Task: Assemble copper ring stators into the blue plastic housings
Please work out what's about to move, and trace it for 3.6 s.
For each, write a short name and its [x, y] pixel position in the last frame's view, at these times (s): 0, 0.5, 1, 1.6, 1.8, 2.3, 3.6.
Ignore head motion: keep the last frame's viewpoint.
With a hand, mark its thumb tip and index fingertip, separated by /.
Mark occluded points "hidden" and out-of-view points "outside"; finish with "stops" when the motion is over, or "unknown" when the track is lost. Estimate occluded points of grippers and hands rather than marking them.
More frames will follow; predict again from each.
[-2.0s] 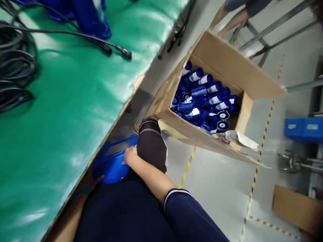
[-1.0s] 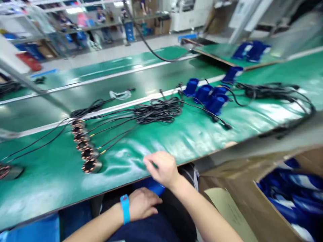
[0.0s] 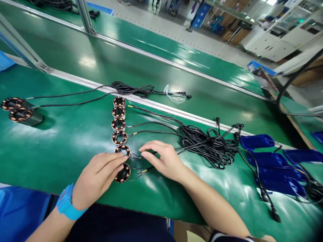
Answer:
copper ring stator: [119, 112] [119, 112] [119, 112] [119, 112] [119, 112] [119, 114] [112, 115]
left hand: [118, 168]/[127, 159] [117, 163]/[129, 161] [120, 143]/[126, 139] [114, 130]/[122, 127] [110, 129]/[124, 132] [123, 115]/[122, 111] [115, 105]/[124, 109]
right hand: [143, 156]/[139, 155] [137, 149]/[133, 151] [128, 132]/[129, 137] [125, 123]/[126, 127] [126, 121]/[128, 127] [132, 101]/[128, 103] [128, 97]/[129, 104]

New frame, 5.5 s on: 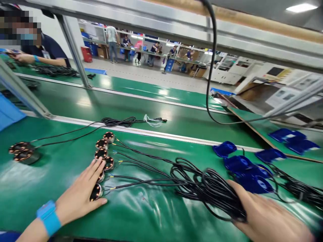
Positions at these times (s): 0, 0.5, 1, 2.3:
copper ring stator: [95, 192] [105, 199] stops
copper ring stator: [99, 176] [106, 181] stops
copper ring stator: [107, 163] [118, 169] stops
copper ring stator: [102, 145] [119, 145] [119, 138] [124, 145]
copper ring stator: [108, 137] [108, 137] [108, 137] [133, 123]
bundle of black power cables: hidden [223, 211] [212, 202] [224, 209]
left hand: [105, 196]/[104, 163] [113, 157]/[118, 151] [123, 137]/[120, 136] [126, 127]/[131, 125]

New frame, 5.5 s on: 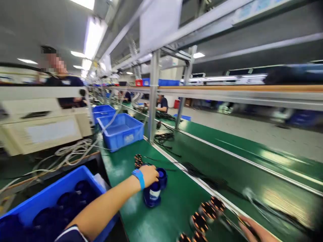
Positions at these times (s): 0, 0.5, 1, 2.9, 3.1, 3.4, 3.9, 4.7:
copper ring stator: [208, 211] [208, 211] [208, 211] [208, 211] [208, 211] [237, 208] [238, 221] outside
copper ring stator: [218, 204] [232, 207] outside hidden outside stops
blue plastic housing: [160, 179] [171, 180] hidden outside outside stops
blue plastic housing: [152, 195] [165, 201] [165, 201] [165, 201] [180, 198] [208, 200] [233, 225] outside
blue plastic housing: hidden [176, 176] [176, 176] [176, 176] [176, 176] [176, 176] [176, 176] [159, 177]
left hand: [158, 181]/[156, 178] [173, 182]/[176, 176] unknown

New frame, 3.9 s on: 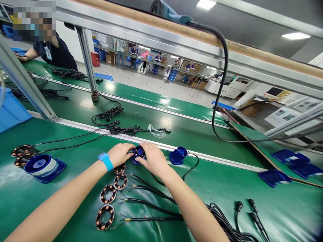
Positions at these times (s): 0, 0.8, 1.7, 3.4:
copper ring stator: [119, 168] [119, 168] [133, 160] [138, 165]
copper ring stator: [140, 152] [160, 147] stops
blue plastic housing: [138, 155] [158, 151] stops
blue plastic housing: [45, 168] [55, 169] [129, 165] [137, 150]
copper ring stator with black cable: [95, 96] [95, 96] [95, 96] [118, 103]
left hand: [133, 153]/[136, 148] [58, 168]/[60, 154] [132, 167]/[132, 137] [118, 112]/[113, 111]
right hand: [137, 160]/[139, 145] [133, 160]/[134, 156] [131, 167]/[133, 158] [136, 163]/[137, 157]

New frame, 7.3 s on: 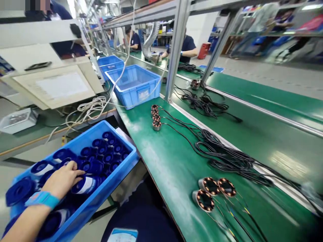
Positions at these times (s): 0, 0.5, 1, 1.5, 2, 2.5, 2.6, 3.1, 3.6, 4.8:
copper ring stator: [210, 186] [210, 186] [210, 186] [210, 186] [210, 186] [210, 186] [210, 186] [210, 186] [236, 197] [287, 214]
copper ring stator: [227, 188] [227, 188] [228, 185] [265, 201] [309, 219] [277, 210] [265, 206] [309, 231] outside outside
blue plastic housing: [85, 184] [125, 171] [167, 157] [189, 157] [260, 205] [268, 210] [260, 206] [296, 227] outside outside
blue plastic housing: hidden hidden [171, 140] [187, 138] [187, 138] [187, 138] [187, 138] [186, 141] [211, 167] [280, 214]

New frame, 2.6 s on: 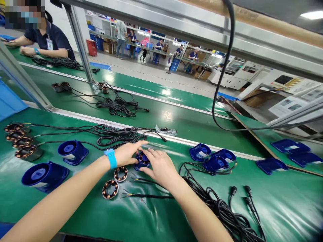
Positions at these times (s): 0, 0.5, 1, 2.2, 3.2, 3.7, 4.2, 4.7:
copper ring stator: [110, 190] [110, 190] [110, 190] [110, 190] [126, 175] [126, 180] [127, 174] [143, 160]
copper ring stator: [121, 174] [121, 174] [129, 169] [147, 156] [148, 156] [148, 156] [148, 156] [156, 147]
copper ring stator: [144, 158] [160, 154] [167, 146] stops
bundle of black power cables: [225, 214] [225, 214] [225, 214] [225, 214] [225, 214] [225, 214] [225, 214] [217, 206]
blue plastic housing: [142, 161] [157, 156] [164, 149] stops
blue plastic housing: [73, 152] [75, 154] [104, 163] [144, 159] [146, 158] [146, 158] [146, 158] [153, 150]
blue plastic housing: [45, 177] [45, 177] [45, 177] [45, 177] [117, 183] [121, 186] [129, 180] [148, 165]
left hand: [136, 162]/[148, 143] [69, 151]/[87, 138] [105, 169]/[111, 151] [40, 186]/[55, 166] [125, 190]/[125, 168] [118, 194]/[121, 158] [118, 189]/[114, 151] [139, 173]/[146, 142]
right hand: [141, 169]/[143, 150] [159, 158]/[161, 148] [128, 175]/[126, 171] [142, 162]/[146, 153] [123, 193]/[127, 164] [120, 198]/[127, 171] [125, 198]/[132, 166] [232, 237]/[228, 202]

